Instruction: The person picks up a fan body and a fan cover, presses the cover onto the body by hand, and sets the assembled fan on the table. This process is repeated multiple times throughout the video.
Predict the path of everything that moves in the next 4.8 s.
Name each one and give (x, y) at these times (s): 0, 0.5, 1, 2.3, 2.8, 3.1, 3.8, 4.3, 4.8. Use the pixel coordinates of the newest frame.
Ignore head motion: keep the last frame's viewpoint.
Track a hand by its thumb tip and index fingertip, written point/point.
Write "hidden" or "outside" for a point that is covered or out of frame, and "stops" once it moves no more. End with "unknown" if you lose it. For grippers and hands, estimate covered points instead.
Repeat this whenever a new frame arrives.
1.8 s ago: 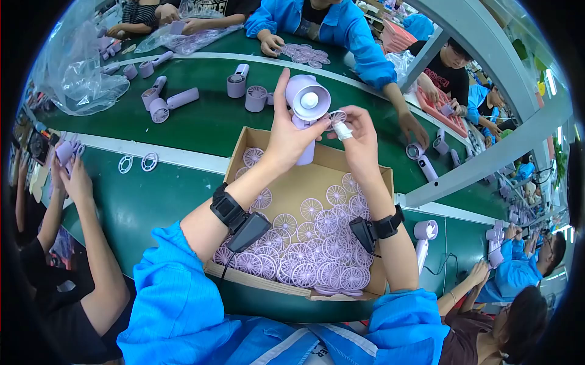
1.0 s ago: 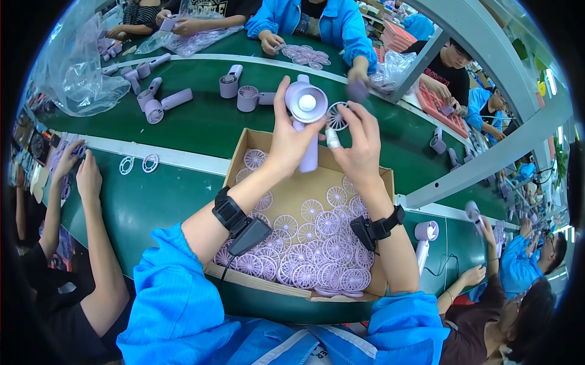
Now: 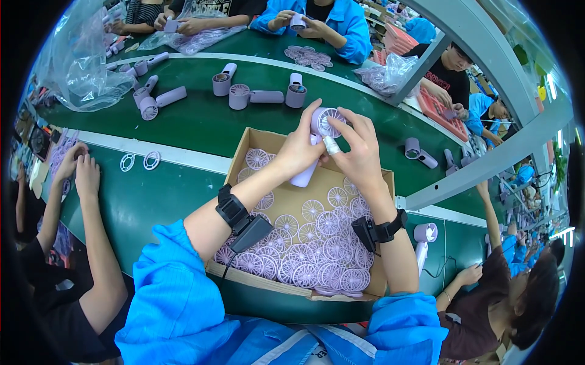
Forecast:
lilac handheld fan body: (317, 139) (325, 137) (329, 143) (235, 96) stops
round lilac spoked fan cover: (332, 122) (336, 118) (342, 127) (223, 94) stops
lilac handheld fan body: (419, 152) (419, 152) (419, 152) (379, 118) (314, 124) (308, 122) (318, 121) (316, 121) (325, 137)
round lilac spoked fan cover: hidden hidden hidden hidden hidden hidden (343, 135) (342, 140) (340, 123)
left hand: (327, 143)/(319, 102) (334, 139)/(326, 97) (337, 136)/(338, 102) (329, 133)/(331, 131) (331, 124)/(319, 114) (325, 121)/(303, 103) (335, 137)/(312, 83) (336, 136)/(313, 82) (335, 142)/(324, 96)
right hand: (332, 142)/(332, 119) (334, 129)/(340, 103) (354, 121)/(346, 106) (377, 126)/(377, 119) (335, 203)/(324, 187) (333, 205)/(323, 194) (345, 135)/(345, 125) (357, 134)/(339, 128) (339, 139)/(346, 119)

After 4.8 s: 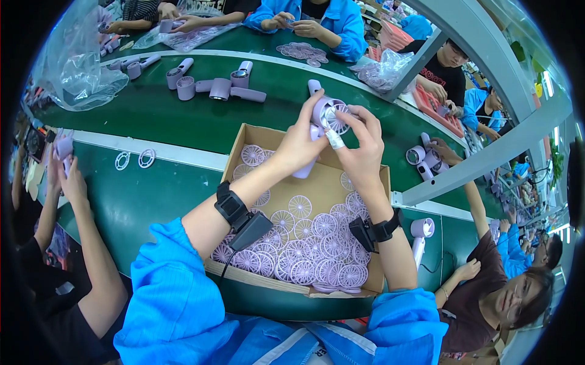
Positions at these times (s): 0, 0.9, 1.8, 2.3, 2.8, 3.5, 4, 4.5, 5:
lilac handheld fan body: (319, 131) (325, 135) (328, 139) (291, 113) (302, 114) stops
round lilac spoked fan cover: (335, 117) (340, 121) (341, 129) (275, 101) (289, 112) stops
lilac handheld fan body: hidden (437, 164) (437, 164) (437, 164) (437, 164) (437, 164) (437, 164) (429, 150) (425, 143)
left hand: (330, 136)/(318, 91) (336, 143)/(326, 98) (343, 142)/(342, 108) (304, 112)/(291, 94) (328, 140)/(332, 142) (370, 201)/(357, 215) (382, 191)/(381, 188) (367, 184)/(365, 183) (375, 180)/(369, 181)
right hand: (333, 134)/(340, 114) (337, 138)/(340, 117) (348, 127)/(346, 110) (333, 132)/(327, 119) (354, 125)/(345, 117) (383, 105)/(378, 97) (381, 96)/(379, 83) (415, 123)/(415, 120) (414, 143)/(418, 139)

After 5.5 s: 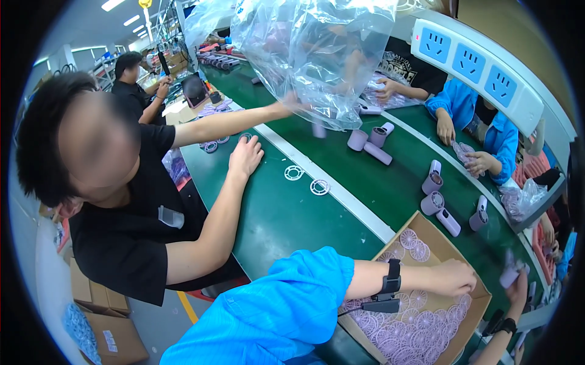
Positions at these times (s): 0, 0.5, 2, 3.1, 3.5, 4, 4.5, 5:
lilac handheld fan body: (509, 272) (479, 242) (463, 231) (480, 237) (474, 243) (474, 253) (472, 253) (478, 259)
left hand: (460, 292)/(460, 289) (478, 248)/(477, 212) (473, 227)/(462, 206) (480, 247)/(475, 193) (475, 250)/(474, 206) (471, 260)/(483, 218) (468, 260)/(481, 220) (480, 259)/(489, 223)
right hand: (519, 263)/(514, 258) (470, 263)/(473, 249) (389, 328)/(376, 318) (474, 258)/(493, 246) (480, 257)/(498, 245) (476, 260)/(492, 245) (474, 260)/(489, 245) (486, 252)/(493, 232)

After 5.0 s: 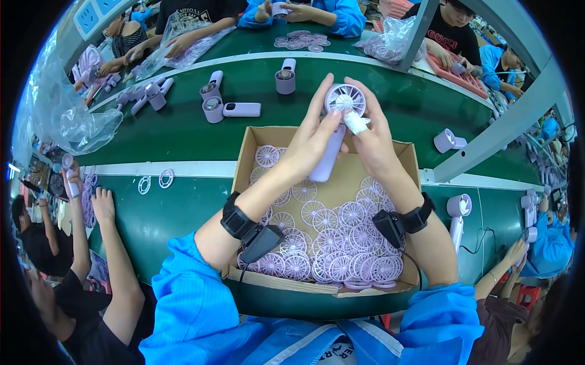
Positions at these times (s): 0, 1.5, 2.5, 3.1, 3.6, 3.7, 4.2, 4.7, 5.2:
lilac handheld fan body: (337, 122) (260, 113) stops
round lilac spoked fan cover: (346, 102) (252, 112) stops
lilac handheld fan body: (450, 141) (432, 117) (276, 98) (309, 105) (312, 102) (314, 102) (309, 101) (327, 119) (331, 124)
round lilac spoked fan cover: hidden hidden hidden (341, 99) (349, 104) (351, 105) (343, 105) (334, 100) (324, 104)
left hand: (343, 121)/(329, 79) (337, 110)/(340, 100) (301, 83)/(255, 72) (332, 105)/(284, 68) (343, 108)/(284, 58) (344, 109)/(285, 59) (333, 102)/(284, 63) (342, 118)/(305, 74) (332, 118)/(312, 87)
right hand: (346, 109)/(341, 84) (427, 109)/(430, 94) (298, 166)/(292, 153) (354, 104)/(346, 94) (348, 105)/(340, 95) (348, 106)/(341, 95) (357, 108)/(341, 98) (338, 121)/(334, 98) (336, 121)/(329, 105)

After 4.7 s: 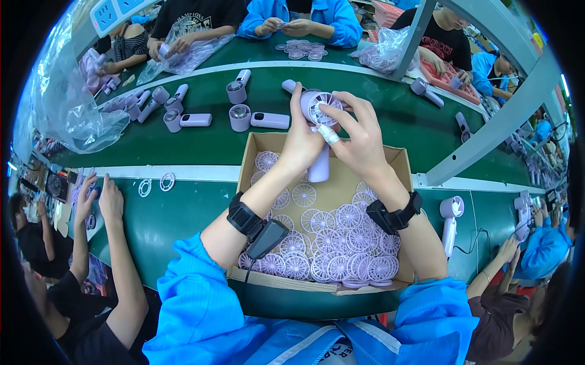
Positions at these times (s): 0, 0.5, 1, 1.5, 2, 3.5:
lilac handheld fan body: (319, 127) (315, 132) (324, 131) (311, 132) (298, 120) (359, 133)
round lilac spoked fan cover: (325, 109) (317, 113) (328, 111) (316, 111) (293, 101) (372, 135)
left hand: (334, 126)/(299, 85) (324, 126)/(306, 96) (325, 114)/(313, 89) (317, 116)/(311, 102) (279, 93)/(303, 100) (349, 149)/(353, 137)
right hand: (330, 129)/(325, 107) (328, 129)/(321, 114) (333, 114)/(326, 97) (321, 123)/(320, 98) (291, 160)/(298, 131) (390, 57)/(380, 53)

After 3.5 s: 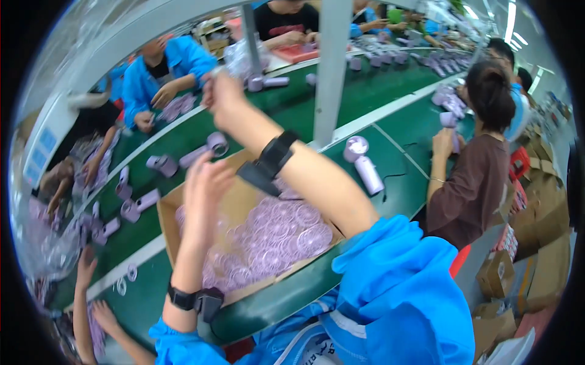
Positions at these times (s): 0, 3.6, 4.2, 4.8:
right hand: (209, 76)/(200, 79) (459, 58)/(446, 50) (410, 111)/(412, 110) (417, 98)/(420, 99)

